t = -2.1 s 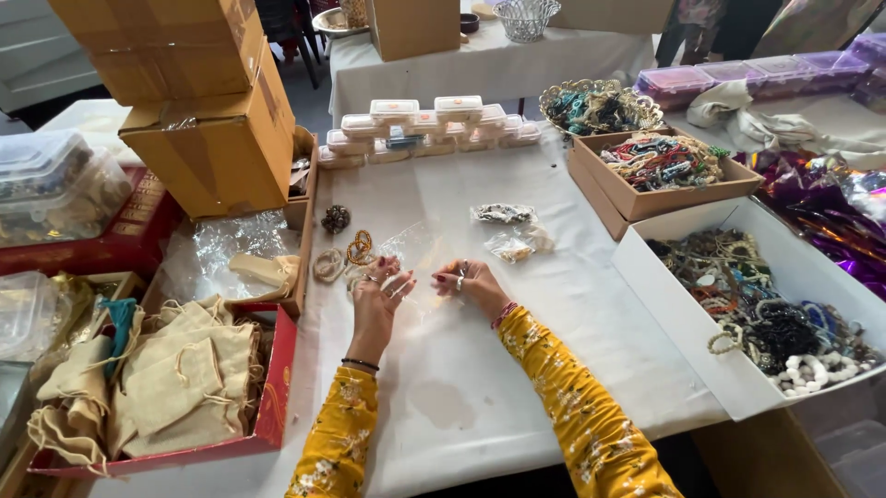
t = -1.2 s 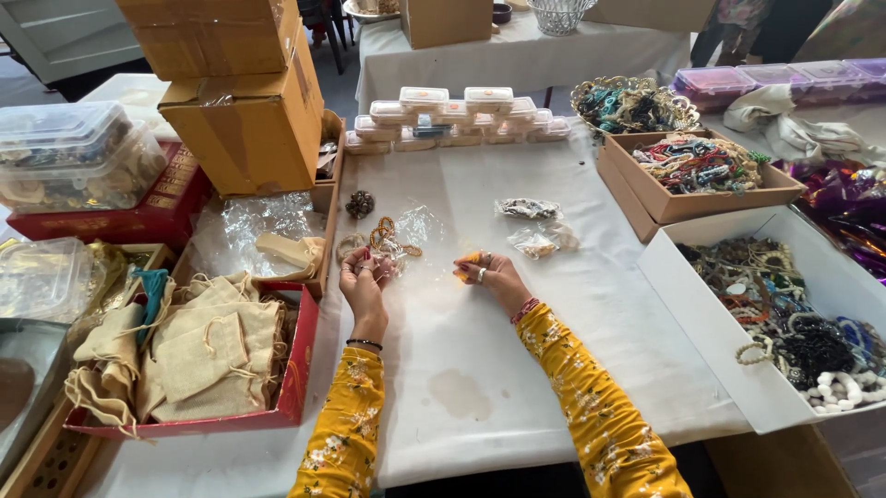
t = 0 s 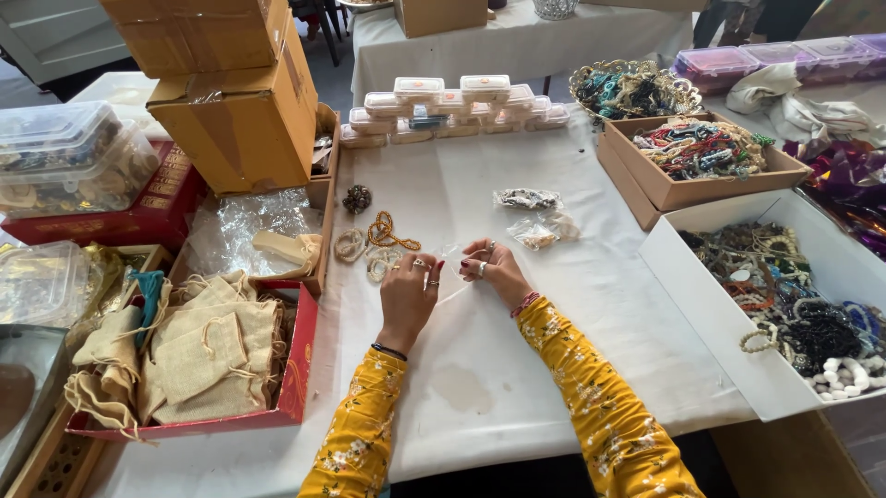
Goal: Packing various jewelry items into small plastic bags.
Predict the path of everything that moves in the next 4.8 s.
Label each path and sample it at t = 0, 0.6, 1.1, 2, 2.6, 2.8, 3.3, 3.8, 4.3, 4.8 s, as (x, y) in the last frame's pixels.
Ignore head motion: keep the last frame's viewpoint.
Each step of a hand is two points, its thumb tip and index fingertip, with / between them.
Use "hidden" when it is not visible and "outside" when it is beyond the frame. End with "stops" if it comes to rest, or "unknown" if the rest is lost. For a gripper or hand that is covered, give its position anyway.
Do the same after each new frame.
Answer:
small clear plastic bag: (446, 274) (444, 262) (451, 257) (463, 280) (330, 230) (331, 230) (321, 232) (358, 234) (419, 257) (447, 272)
dark multicolored stone bead bracelet: (357, 199) (357, 199) (357, 199) (357, 199) (357, 199) (357, 199) (357, 199) (358, 196) (461, 193) (515, 200)
gold bead necklace: (385, 232) (385, 232) (385, 232) (385, 232) (385, 232) (385, 232) (383, 216) (416, 195) stops
left hand: (440, 266)/(432, 266) (442, 266)/(438, 260) (453, 278)/(449, 255) (454, 311)/(458, 240) (375, 237)/(287, 216) (377, 237)/(288, 215) (358, 236)/(280, 217) (392, 239)/(316, 204) (451, 268)/(390, 217) (467, 293)/(427, 230)
right hand: (467, 259)/(468, 253) (459, 269)/(456, 261) (459, 273)/(442, 265) (463, 294)/(441, 267) (461, 264)/(459, 247) (424, 278)/(427, 238) (391, 231)/(387, 220) (361, 221)/(352, 189) (467, 198)/(464, 183) (534, 208)/(528, 188)

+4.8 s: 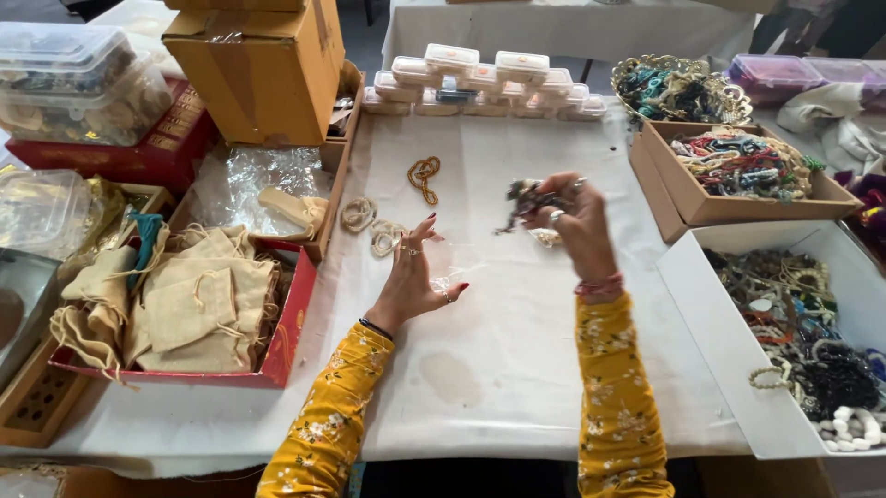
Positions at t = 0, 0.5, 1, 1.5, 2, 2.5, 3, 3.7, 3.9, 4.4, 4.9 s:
small clear plastic bag: (446, 263) (445, 256) (451, 251) (450, 248) (443, 264) (446, 268) (449, 265) (463, 242) (466, 249) (467, 264) (468, 267)
dark multicolored stone bead bracelet: (526, 201) (506, 203) (502, 203) (479, 231) (458, 249) (459, 258) (459, 263) (492, 233) (498, 236) (484, 246) (480, 270)
left hand: (464, 287)/(430, 217) (449, 286)/(429, 218) (447, 287)/(433, 219) (443, 268)/(417, 208) (461, 261)/(436, 242) (444, 248)/(439, 250) (435, 237)/(435, 244) (449, 243)/(423, 218) (439, 244)/(430, 235) (442, 248)/(453, 225) (434, 240)/(472, 234)
right hand: (545, 210)/(543, 188) (525, 208)/(527, 193) (519, 211)/(524, 195) (493, 230)/(494, 222) (477, 249)/(474, 241) (481, 256)/(479, 247) (479, 259)/(472, 247) (496, 246)/(488, 222) (511, 239)/(501, 216) (508, 238)/(494, 227) (509, 223)/(495, 209)

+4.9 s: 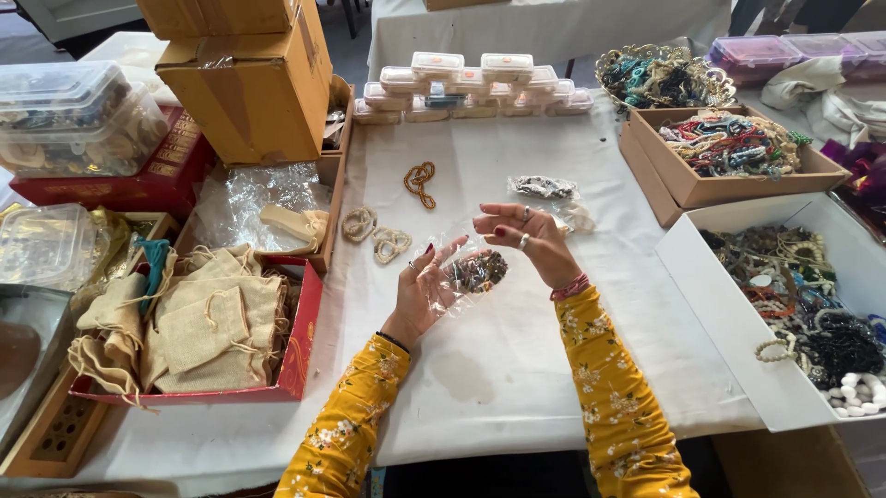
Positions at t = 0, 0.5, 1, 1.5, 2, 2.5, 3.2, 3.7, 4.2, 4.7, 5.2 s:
small clear plastic bag: (464, 268) (452, 253) (442, 245) (466, 242) (468, 242) (460, 249) (459, 252) (468, 259) (472, 258) (468, 245) (465, 243)
dark multicolored stone bead bracelet: (476, 271) (458, 256) (443, 257) (473, 252) (467, 257) (460, 258) (458, 260) (467, 268) (470, 269) (467, 256) (465, 263)
left hand: (428, 244)/(465, 235) (408, 244)/(442, 227) (440, 255)/(438, 226) (439, 251)/(448, 235) (454, 258)/(459, 242) (440, 248)/(446, 236) (439, 254)/(443, 248) (448, 255)/(449, 252) (450, 261)/(453, 254) (438, 243)/(442, 242) (429, 238)/(424, 233)
right hand: (501, 221)/(486, 209) (493, 231)/(494, 225) (484, 243)/(485, 221) (483, 242)/(482, 232) (496, 230)/(495, 221) (491, 246)/(485, 243) (490, 248)/(482, 238) (488, 244)/(481, 246) (492, 241)/(483, 240) (498, 231)/(492, 231) (501, 226)/(502, 216)

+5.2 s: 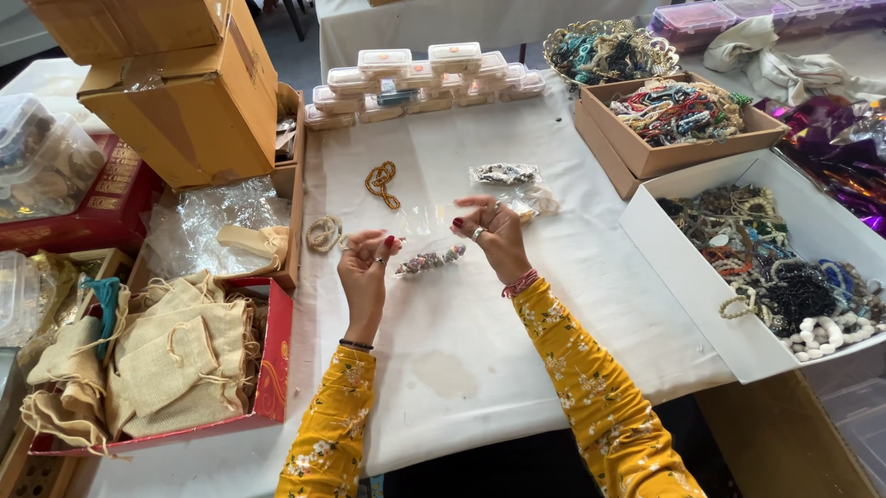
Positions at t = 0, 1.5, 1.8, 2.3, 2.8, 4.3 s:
left hand: (390, 240)/(384, 236) (399, 243)/(394, 223) (399, 243)/(392, 222) (398, 240)/(393, 240) (391, 237)/(390, 246) (416, 261)/(402, 226)
right hand: (459, 220)/(460, 209) (460, 229)/(453, 220) (458, 227)/(455, 209) (458, 223)/(458, 221) (457, 233)/(458, 217) (459, 242)/(450, 219)

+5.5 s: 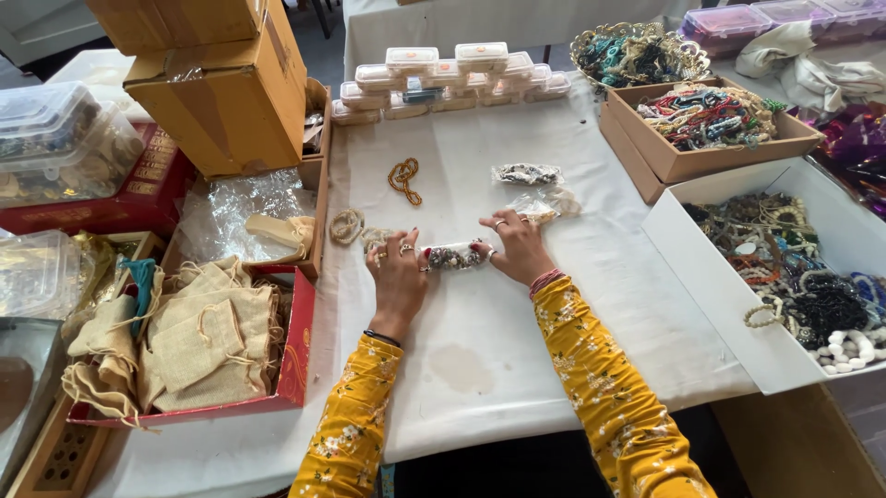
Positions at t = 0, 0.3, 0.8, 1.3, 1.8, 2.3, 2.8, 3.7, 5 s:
small clear plastic bag: (454, 256) (464, 257) (459, 254) (452, 258) (455, 255) (513, 250) (576, 241) (600, 233) (600, 233)
dark multicolored stone bead bracelet: (454, 257) (464, 257) (462, 255) (454, 260) (455, 255) (518, 250) (580, 241) (602, 233) (602, 233)
left hand: (423, 256)/(415, 237) (471, 281)/(457, 236) (468, 294)/(446, 239) (474, 296)/(440, 237) (477, 297)/(444, 234) (476, 296)/(446, 235) (475, 294)/(445, 236) (457, 278)/(416, 229) (225, 229)/(198, 228)
right hand: (476, 248)/(480, 224) (463, 264)/(462, 232) (458, 275)/(456, 237) (460, 273)/(451, 239) (469, 263)/(451, 249) (531, 249)/(515, 242) (592, 228)/(584, 224) (508, 246)/(502, 217) (493, 250)/(484, 234)

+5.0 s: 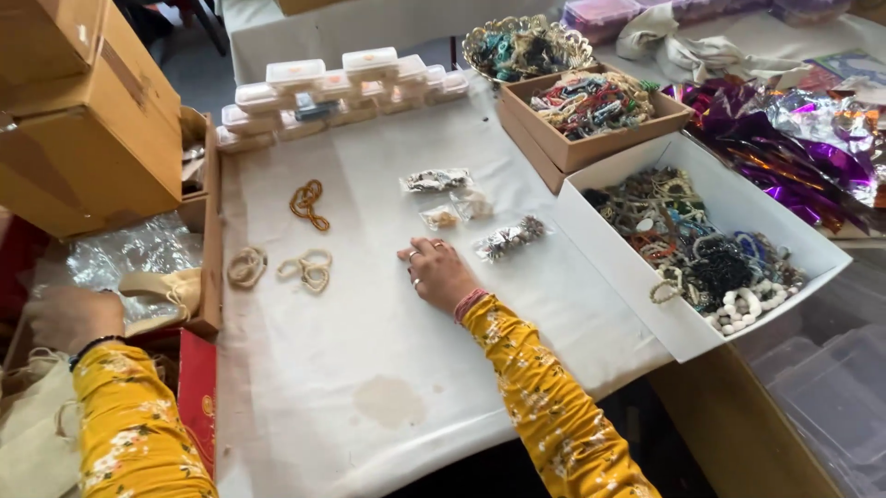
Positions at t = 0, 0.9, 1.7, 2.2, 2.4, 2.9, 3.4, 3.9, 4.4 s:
small clear plastic bag: hidden outside (378, 248) (372, 276) (368, 277) (361, 287) (348, 282) (372, 263) (377, 264)
left hand: (107, 296)/(73, 301) (10, 252)/(4, 250) (340, 261)/(352, 251) (333, 256)/(341, 261) (323, 258)/(336, 264) (321, 255)/(332, 259) (298, 254)/(316, 256) (330, 254)/(343, 278) (332, 261)/(345, 268)
right hand: (413, 271)/(401, 255) (412, 271)/(400, 253) (407, 252)/(420, 218) (407, 257)/(405, 257) (410, 253)/(404, 260) (407, 255)/(404, 268) (408, 250)/(399, 260) (421, 235)/(412, 243) (427, 232)/(419, 238)

